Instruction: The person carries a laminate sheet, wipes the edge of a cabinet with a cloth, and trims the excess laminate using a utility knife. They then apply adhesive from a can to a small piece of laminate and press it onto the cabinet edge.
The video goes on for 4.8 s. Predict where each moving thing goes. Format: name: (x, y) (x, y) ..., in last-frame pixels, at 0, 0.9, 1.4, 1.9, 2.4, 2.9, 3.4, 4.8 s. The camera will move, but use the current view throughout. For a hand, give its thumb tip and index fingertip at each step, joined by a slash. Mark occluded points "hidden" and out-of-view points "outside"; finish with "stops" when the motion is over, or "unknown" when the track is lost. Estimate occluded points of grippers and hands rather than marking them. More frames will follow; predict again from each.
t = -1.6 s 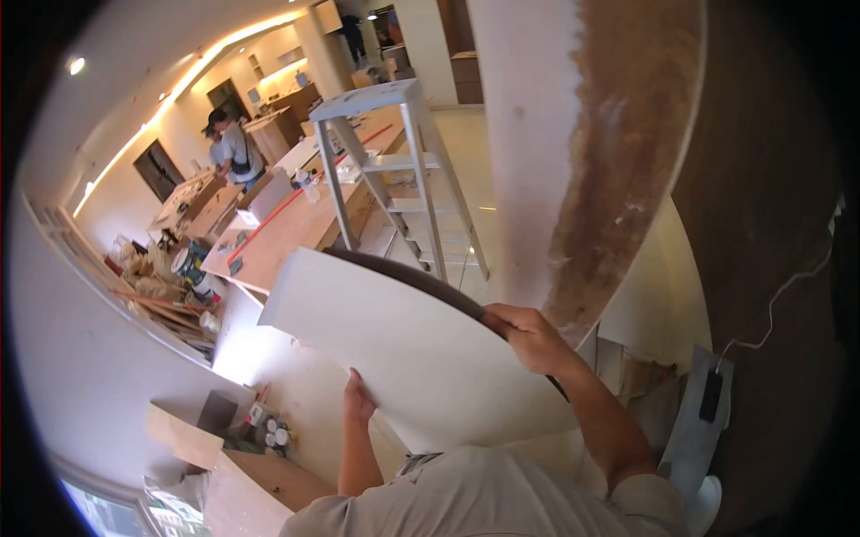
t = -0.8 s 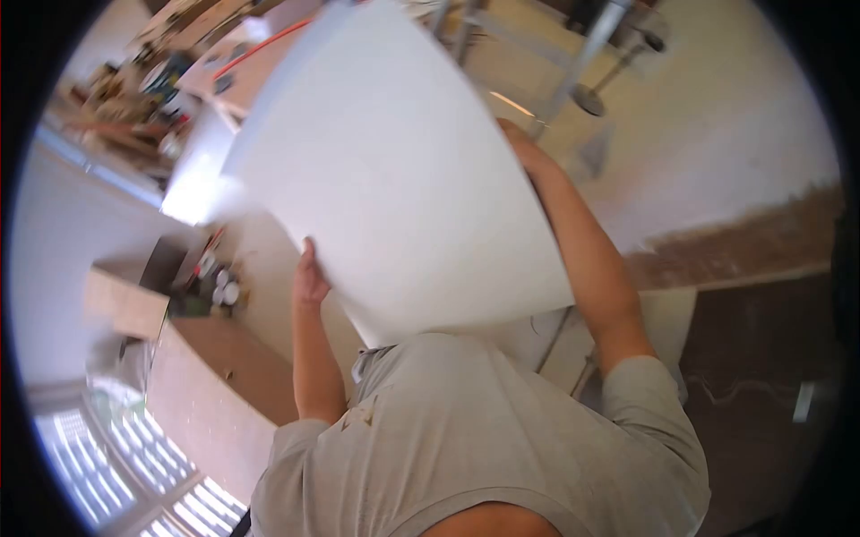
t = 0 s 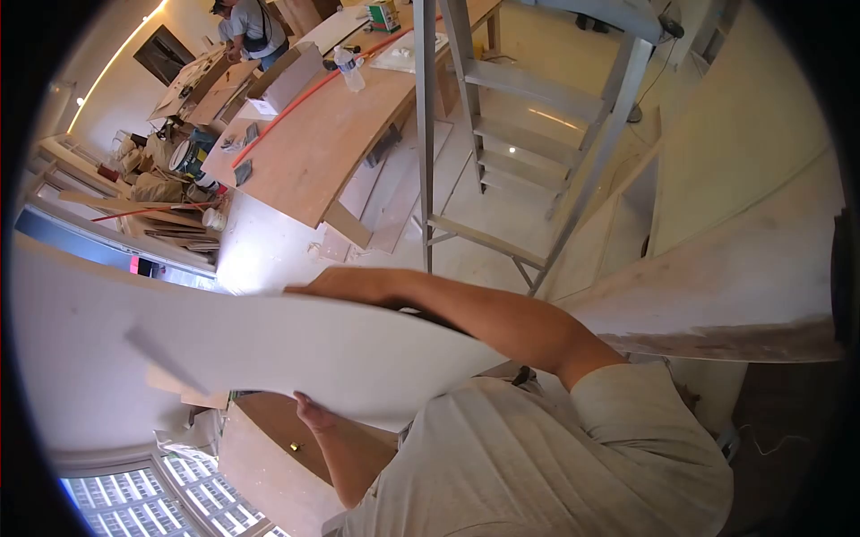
white laminate sheets with brown backing: (329, 352) (182, 273) (193, 223) (151, 222) (174, 133) (248, 34) outside outside
left hand: (296, 390)/(304, 367) (226, 271)/(237, 259) (208, 251)/(218, 239) (193, 227)/(203, 217) (193, 162)/(203, 158) (250, 68)/(240, 79) outside outside
right hand: (293, 290)/(305, 308) (163, 216)/(180, 230) (158, 161)/(174, 180) (293, 35)/(290, 56) (445, 23)/(445, 36) (475, 140)/(485, 143) (524, 114)/(524, 121) (607, 47)/(606, 50)

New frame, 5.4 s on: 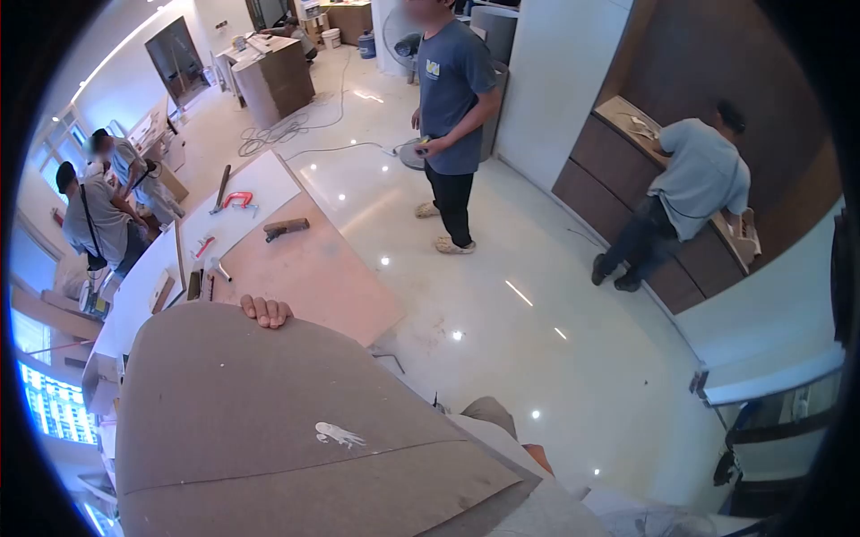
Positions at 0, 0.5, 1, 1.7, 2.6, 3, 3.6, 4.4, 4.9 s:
white laminate sheets with brown backing: (282, 423) (368, 364) (326, 247) (270, 122) (213, 92) (195, 92) (178, 93) (181, 74) (183, 66)
left hand: (242, 315)/(251, 313) (267, 293)/(276, 286) (257, 210)/(263, 203) (228, 119)/(232, 116) (192, 93)/(194, 90) unknown
right hand: (517, 442)/(516, 446) (553, 311)/(553, 317) (507, 248)/(510, 248) (407, 146)/(411, 149) (304, 110)/(306, 112) (277, 92)/(278, 93) (247, 101)/(249, 102) (216, 69)/(216, 70) (215, 86)/(215, 86)

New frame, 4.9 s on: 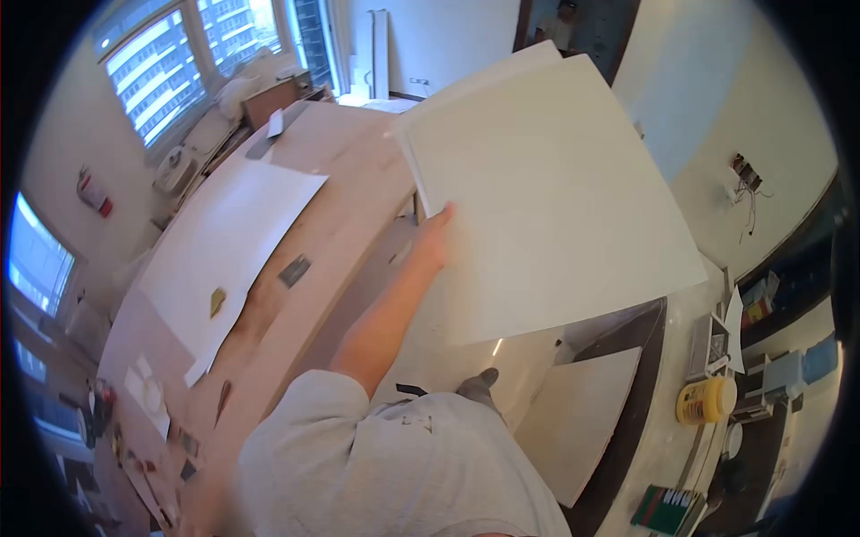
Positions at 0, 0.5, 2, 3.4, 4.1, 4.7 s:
white laminate sheets with brown backing: (544, 201) (552, 133) (548, 70) (521, 73) (540, 85) (556, 93)
left hand: (449, 202)/(455, 208) (497, 129)/(497, 135) (533, 76)/(528, 76) (512, 62)/(508, 55) (554, 104)/(552, 102) (569, 110)/(569, 112)
right hand: (496, 471)/(495, 472) (631, 275)/(628, 278) (598, 165)/(598, 167) (595, 110)/(594, 112) (584, 106)/(586, 108) (571, 85)/(570, 85)

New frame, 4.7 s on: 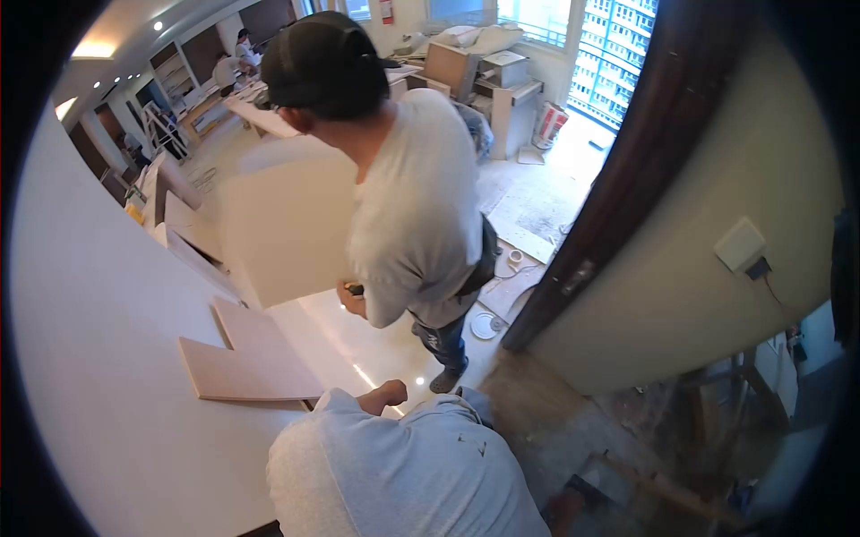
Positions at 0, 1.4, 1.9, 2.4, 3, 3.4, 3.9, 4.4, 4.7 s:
small off-white cloth: hidden hidden (763, 273) (763, 273) (763, 273) (763, 273) (762, 270) (769, 221) (756, 209)
left hand: (402, 395)/(399, 394) (777, 381)/(777, 386) (782, 325)/(775, 321) (793, 350)/(795, 333) (777, 272)/(775, 274) (765, 255)/(762, 256) (756, 227)/(755, 229) (766, 221)/(761, 222) (763, 210)/(757, 209)
right hand: (557, 494)/(561, 494) (767, 414)/(761, 409) (767, 344)/(762, 341) (781, 323)/(776, 319) (775, 305)/(773, 305) (770, 279)/(768, 280) (765, 276)/(764, 276) (773, 225)/(771, 226) (760, 215)/(757, 213)

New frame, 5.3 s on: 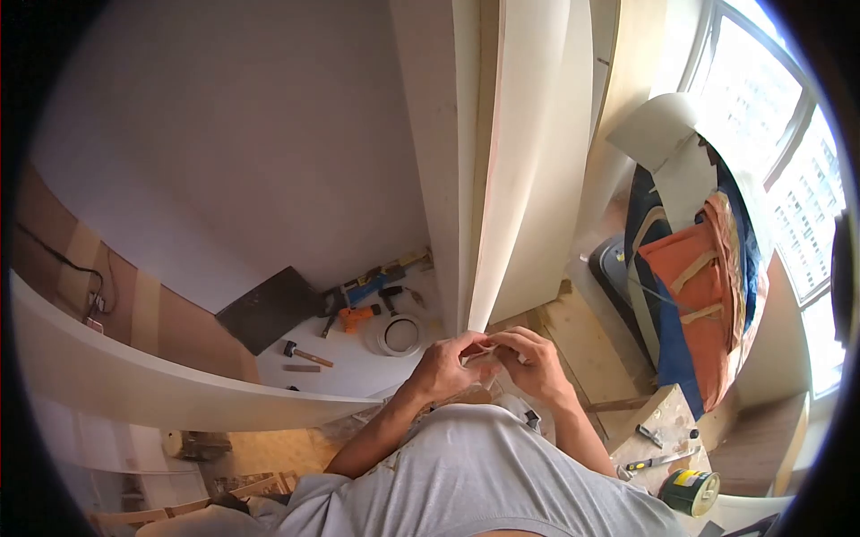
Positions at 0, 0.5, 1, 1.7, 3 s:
small off-white cloth: (478, 354) (461, 327) (451, 193) (450, 23) (467, 122)
left hand: (498, 367)/(489, 337) (456, 317)/(447, 306) (451, 160)/(423, 151) outside (473, 59)/(439, 76)
right hand: (502, 349)/(491, 337) (519, 316)/(516, 303) (546, 319)/(543, 309) (553, 319)/(551, 306) (536, 310)/(533, 289)

